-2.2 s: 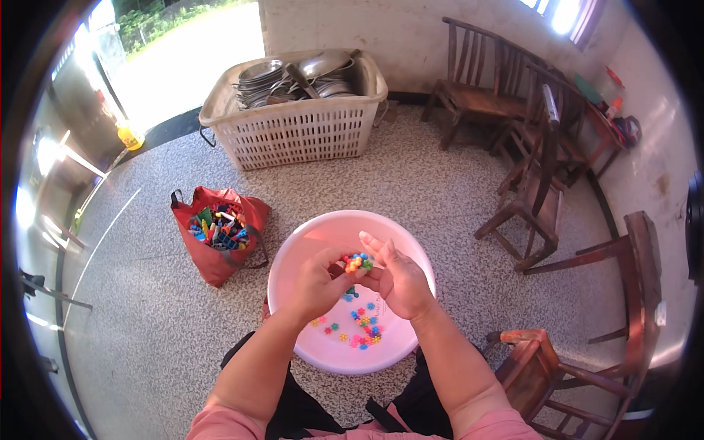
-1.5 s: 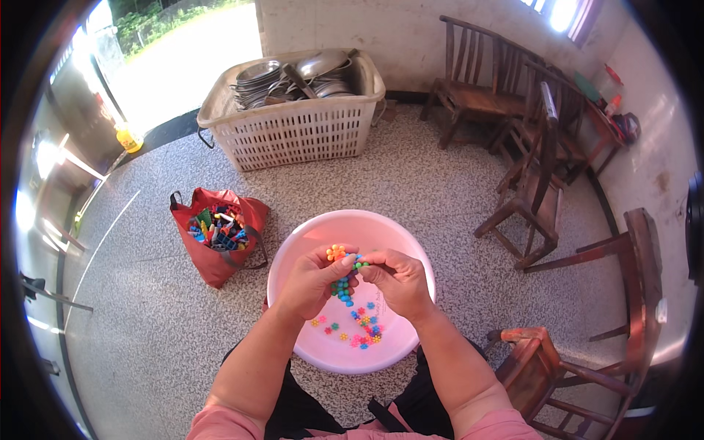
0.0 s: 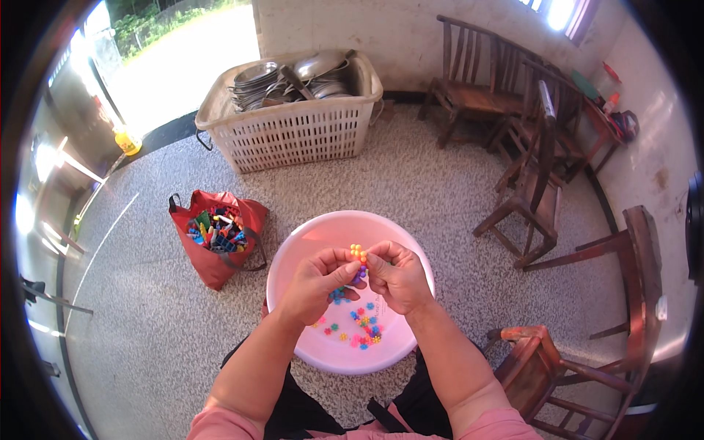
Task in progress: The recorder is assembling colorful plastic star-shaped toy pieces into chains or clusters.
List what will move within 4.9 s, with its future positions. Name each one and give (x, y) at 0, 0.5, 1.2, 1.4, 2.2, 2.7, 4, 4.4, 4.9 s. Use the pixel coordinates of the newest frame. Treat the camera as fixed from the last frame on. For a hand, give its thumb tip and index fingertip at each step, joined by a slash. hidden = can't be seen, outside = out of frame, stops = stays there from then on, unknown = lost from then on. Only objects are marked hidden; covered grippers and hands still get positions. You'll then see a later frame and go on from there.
bunch of colorful plastic star pieces: (355, 267) (353, 273) (359, 269) (359, 269) (357, 275) (368, 268) (361, 273) (388, 279) hidden
left hand: (356, 265)/(358, 259) (361, 283)/(361, 278) (352, 262)/(349, 262) (352, 260)/(347, 262) (349, 259)/(353, 267) (350, 261)/(352, 263) (348, 266)/(353, 270) (343, 265)/(341, 246) (297, 282)/(291, 266)
right hand: (369, 256)/(368, 258) (366, 259)/(364, 266) (372, 257)/(366, 259) (372, 255)/(366, 257) (359, 275)/(361, 267) (370, 265)/(368, 256) (374, 260)/(370, 271) (386, 260)/(380, 265) (371, 336)/(369, 320)

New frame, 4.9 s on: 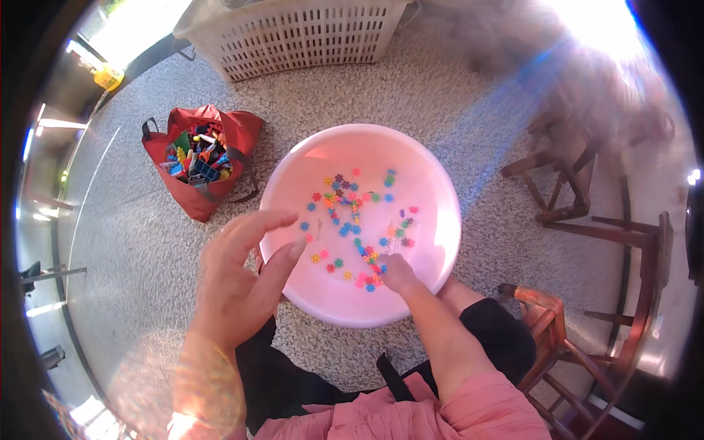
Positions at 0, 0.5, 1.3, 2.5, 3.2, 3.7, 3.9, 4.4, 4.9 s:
cluster of colorful plastic star pieces: (371, 261) (364, 269) (366, 215) (352, 255) (355, 267) (366, 261) (373, 264) (369, 271) (370, 258)
left hand: (298, 247)/(289, 219) (307, 270)/(290, 248) (302, 211)/(303, 195) (362, 213)/(375, 212) (391, 256)/(382, 252) (373, 208)/(384, 224) (391, 232)/(392, 235) (393, 242)/(391, 237) (379, 220)/(387, 229)
right hand: (382, 276)/(380, 256) (366, 289)/(363, 280) (377, 249)/(376, 244) (439, 204)/(405, 203) (398, 232)/(395, 237) (415, 231)/(409, 223) (401, 236)/(399, 225) (422, 221)/(406, 227) (388, 247)/(383, 232)

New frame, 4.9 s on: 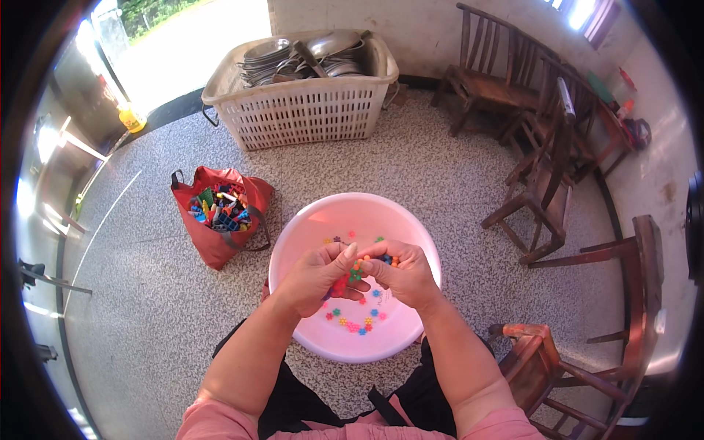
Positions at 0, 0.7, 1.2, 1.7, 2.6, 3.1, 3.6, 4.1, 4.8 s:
cluster of colorful plastic star pieces: (352, 276) (356, 265) (366, 265) (366, 265) (368, 264) (376, 255) stops
left hand: (356, 247)/(364, 257) (349, 246)/(363, 248) (352, 253)/(360, 255) (354, 254)/(365, 254) (356, 251)/(365, 255) (354, 246)/(359, 252) (382, 276)/(369, 265) (379, 274)/(374, 268) (379, 280)/(367, 259)
right hand: (363, 266)/(360, 259) (370, 262)/(366, 246) (379, 264)/(373, 257) (369, 271)/(366, 256) (370, 269)/(369, 255) (395, 237)/(377, 236) (412, 229)/(374, 228) (407, 236)/(369, 232) (411, 234)/(376, 224)

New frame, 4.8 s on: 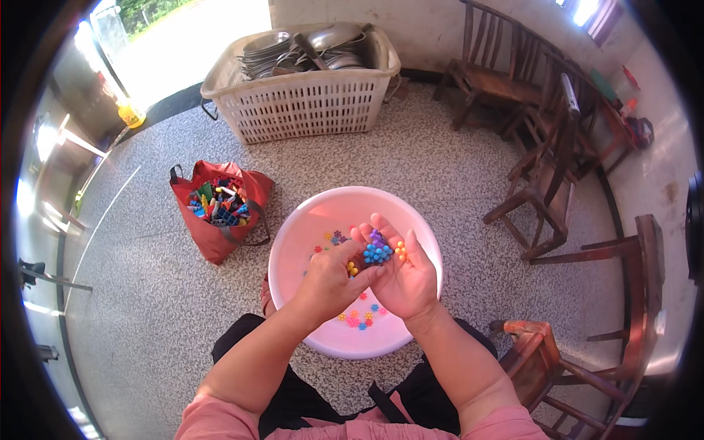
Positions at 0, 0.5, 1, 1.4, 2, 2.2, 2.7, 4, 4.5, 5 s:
cluster of colorful plastic star pieces: (376, 252) (381, 247) (369, 246) (342, 236) (355, 247) (330, 251) (285, 263) (265, 281) (349, 262) (354, 279)
star piece chain with yellow tip: hidden hidden hidden hidden hidden hidden (360, 230) (347, 227) (403, 299) (404, 296)
left hand: (380, 276)/(368, 255) (369, 259)/(364, 257) (365, 251)/(360, 258) (335, 229)/(339, 235) (363, 250)/(368, 244) (346, 236)/(349, 231) (286, 236)/(289, 243) (259, 260)/(264, 268) (355, 257)/(358, 245) (343, 243)/(356, 248)
right hand: (413, 229)/(377, 218) (422, 229)/(389, 213) (400, 237)/(381, 220) (380, 247)/(370, 242) (391, 242)/(378, 239) (387, 250)/(378, 244) (383, 291)/(377, 280) (329, 275)/(327, 267) (354, 278)/(356, 221) (382, 253)/(370, 232)

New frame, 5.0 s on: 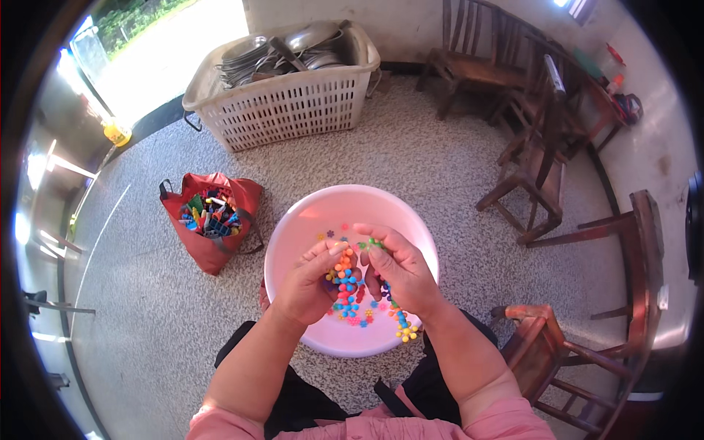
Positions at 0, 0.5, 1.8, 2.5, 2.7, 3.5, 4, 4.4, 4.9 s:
cluster of colorful plastic star pieces: (345, 280) (350, 283) (350, 269) (350, 270) (360, 263) (360, 264) (360, 266) (356, 272) (350, 277)
star piece chain with yellow tip: (392, 297) (417, 297) (424, 287) (422, 289) (422, 289) (419, 291) (428, 291) (448, 294) (464, 300)
left hand: (331, 246)/(346, 248) (356, 247)/(365, 250) (351, 253)/(357, 248) (354, 248)/(361, 251) (366, 260)/(366, 252) (355, 260)/(358, 257) (347, 262)/(354, 258) (358, 250)/(365, 252) (360, 252)/(362, 251)
right hand: (371, 252)/(358, 231) (369, 249)/(361, 248) (390, 247)/(379, 243) (382, 250)/(379, 251) (383, 247)/(379, 250) (382, 251)/(372, 253) (383, 246)/(371, 253) (379, 248)/(369, 249) (377, 252)/(370, 250)

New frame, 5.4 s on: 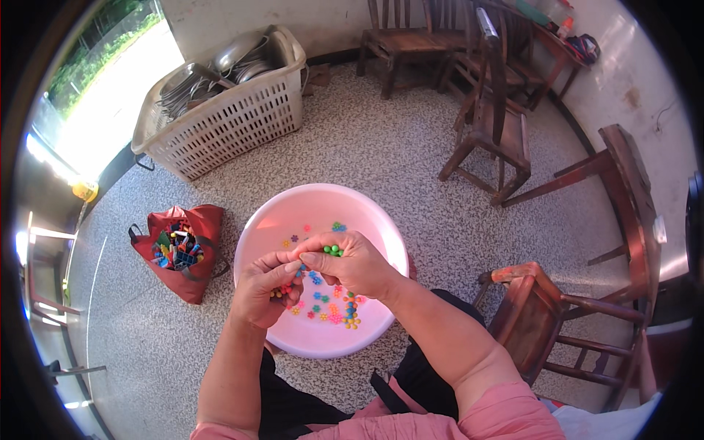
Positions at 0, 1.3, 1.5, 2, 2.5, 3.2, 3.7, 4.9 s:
cluster of colorful plastic star pieces: (288, 284) (289, 271) (286, 272) (286, 275) (288, 270) (287, 276) (286, 277) (316, 296)
star piece chain with yellow tip: (350, 302) (347, 300) (321, 269) (328, 264) (352, 297) (351, 298) (351, 290) (313, 312)
left hand: (291, 263)/(296, 259) (285, 253)/(303, 239) (280, 253)/(298, 240) (270, 242)/(303, 242) (284, 246)/(294, 257) (289, 255)/(291, 258) (281, 250)/(296, 251) (317, 268)/(330, 260)
right hand: (305, 258)/(298, 259) (308, 263)/(300, 243) (299, 275)/(290, 254) (308, 266)/(309, 255) (312, 260)/(312, 251) (308, 268)/(305, 257) (312, 252)/(308, 251) (316, 240)/(311, 255)

